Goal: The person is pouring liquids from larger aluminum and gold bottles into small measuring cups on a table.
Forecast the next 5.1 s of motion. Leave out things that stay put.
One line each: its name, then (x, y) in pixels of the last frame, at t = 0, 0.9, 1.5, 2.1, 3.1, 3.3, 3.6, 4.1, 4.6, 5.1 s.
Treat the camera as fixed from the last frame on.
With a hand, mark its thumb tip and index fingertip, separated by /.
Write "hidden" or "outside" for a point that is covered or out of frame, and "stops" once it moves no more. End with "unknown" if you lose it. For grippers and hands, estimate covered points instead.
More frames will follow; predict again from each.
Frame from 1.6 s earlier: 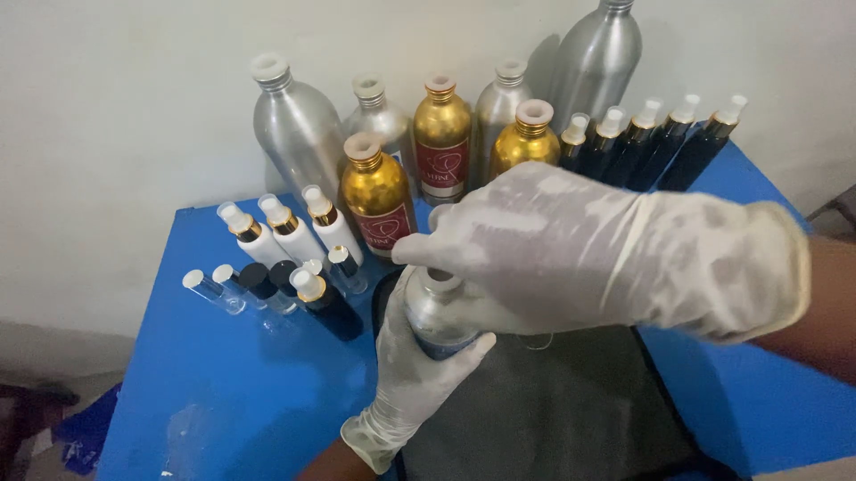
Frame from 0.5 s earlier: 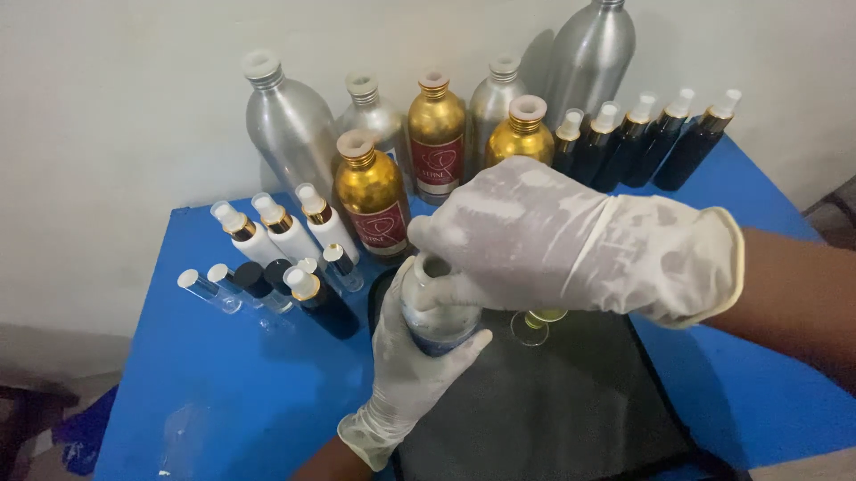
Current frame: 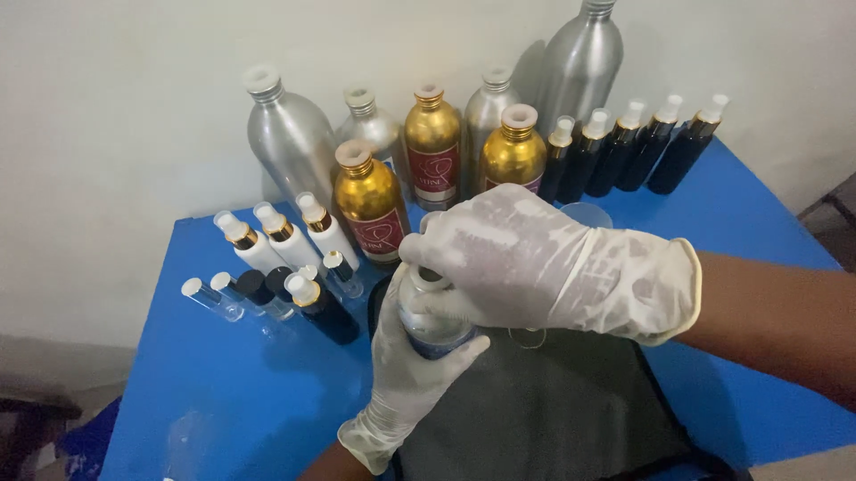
silver aluminum bottle with blue label: (436, 321) (444, 209) (442, 201) (440, 193) stops
small footed measuring glass: (530, 334) (530, 334) (530, 334) (530, 334) (578, 310) (537, 301) (455, 299) (431, 301) stops
small translucent plastic beaker: hidden (696, 297) (696, 297) (696, 297) (698, 306) (676, 317) (562, 345) (488, 297) (482, 296) (491, 298)
left hand: (486, 343)/(411, 257) (467, 324)/(432, 273) (471, 324)/(450, 291) (501, 350)/(478, 301) (548, 337)/(523, 318) (511, 330)/(493, 312) (448, 320)/(430, 303) (440, 321)/(422, 307) stops
right hand: (419, 307)/(417, 264) (435, 160)/(442, 136) (422, 159)/(444, 133) (551, 445)/(549, 395) (681, 319)/(712, 272) (663, 336)/(693, 282) (555, 366)/(560, 305) (475, 327)/(480, 270) (470, 328)/(478, 266) (584, 331)/(617, 311)

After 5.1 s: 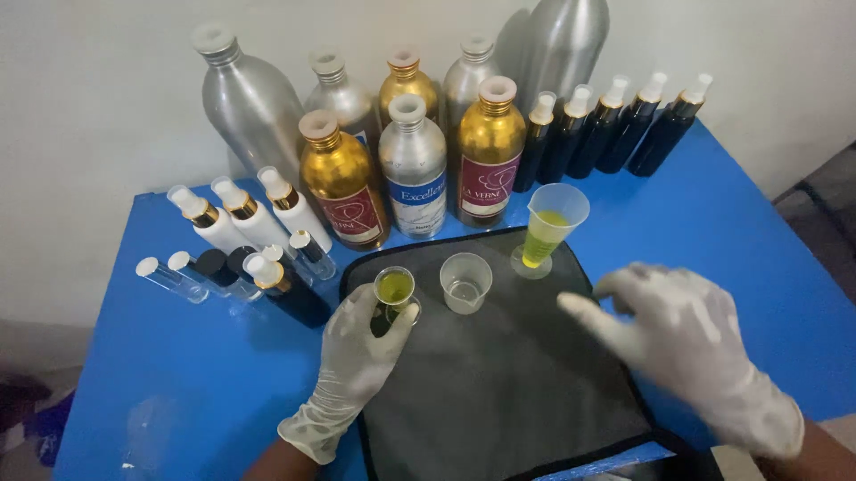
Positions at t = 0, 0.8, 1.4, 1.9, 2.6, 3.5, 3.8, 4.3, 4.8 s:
large conical plastic measuring cup: (550, 226) (551, 220) (539, 202) (531, 224) stops
right hand: (561, 313)/(595, 291) (528, 258)/(546, 217) (521, 242)/(536, 201) (526, 262)/(542, 210) (534, 270)/(547, 213) (539, 266)/(551, 210) (540, 265)/(554, 207) (544, 262)/(557, 205) (546, 262)/(556, 203)

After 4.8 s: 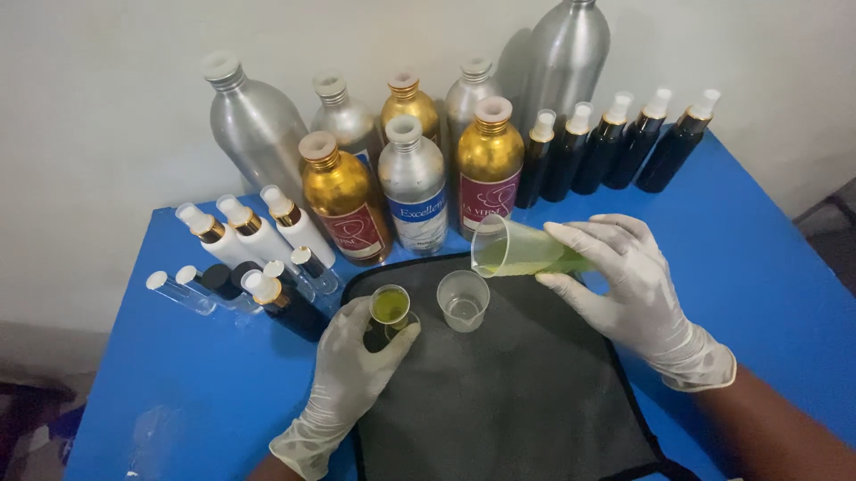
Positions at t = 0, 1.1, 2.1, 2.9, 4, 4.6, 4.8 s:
small footed measuring glass: (392, 310) (393, 310) (391, 309) (384, 300) (386, 287) (395, 289) (398, 289)
left hand: (416, 331)/(392, 305) (413, 331)/(394, 309) (408, 326)/(390, 302) (403, 319)/(387, 294) (406, 311)/(383, 274) (409, 316)/(392, 284) (411, 316)/(393, 284)

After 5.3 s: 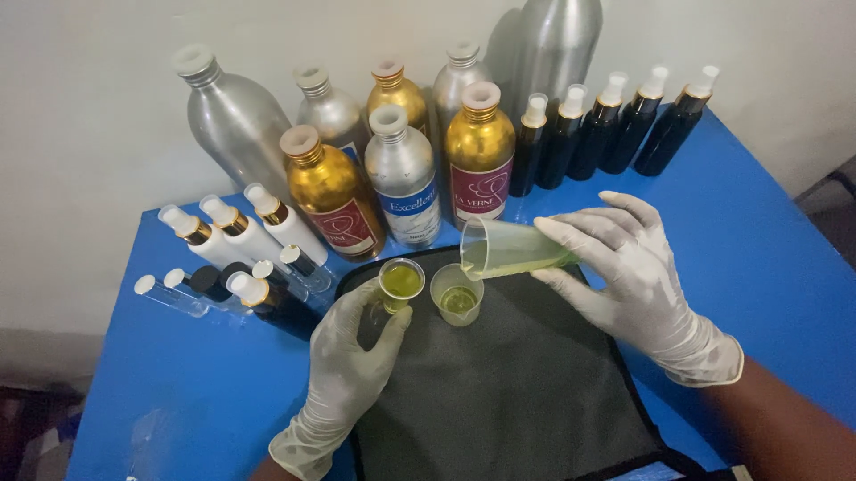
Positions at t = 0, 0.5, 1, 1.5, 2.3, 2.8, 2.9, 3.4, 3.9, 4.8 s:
small footed measuring glass: (400, 286) (407, 285) (411, 286) (416, 286) stops
left hand: (407, 317)/(385, 281) (409, 317)/(387, 280) (411, 315)/(392, 278) (413, 314)/(396, 274) stops

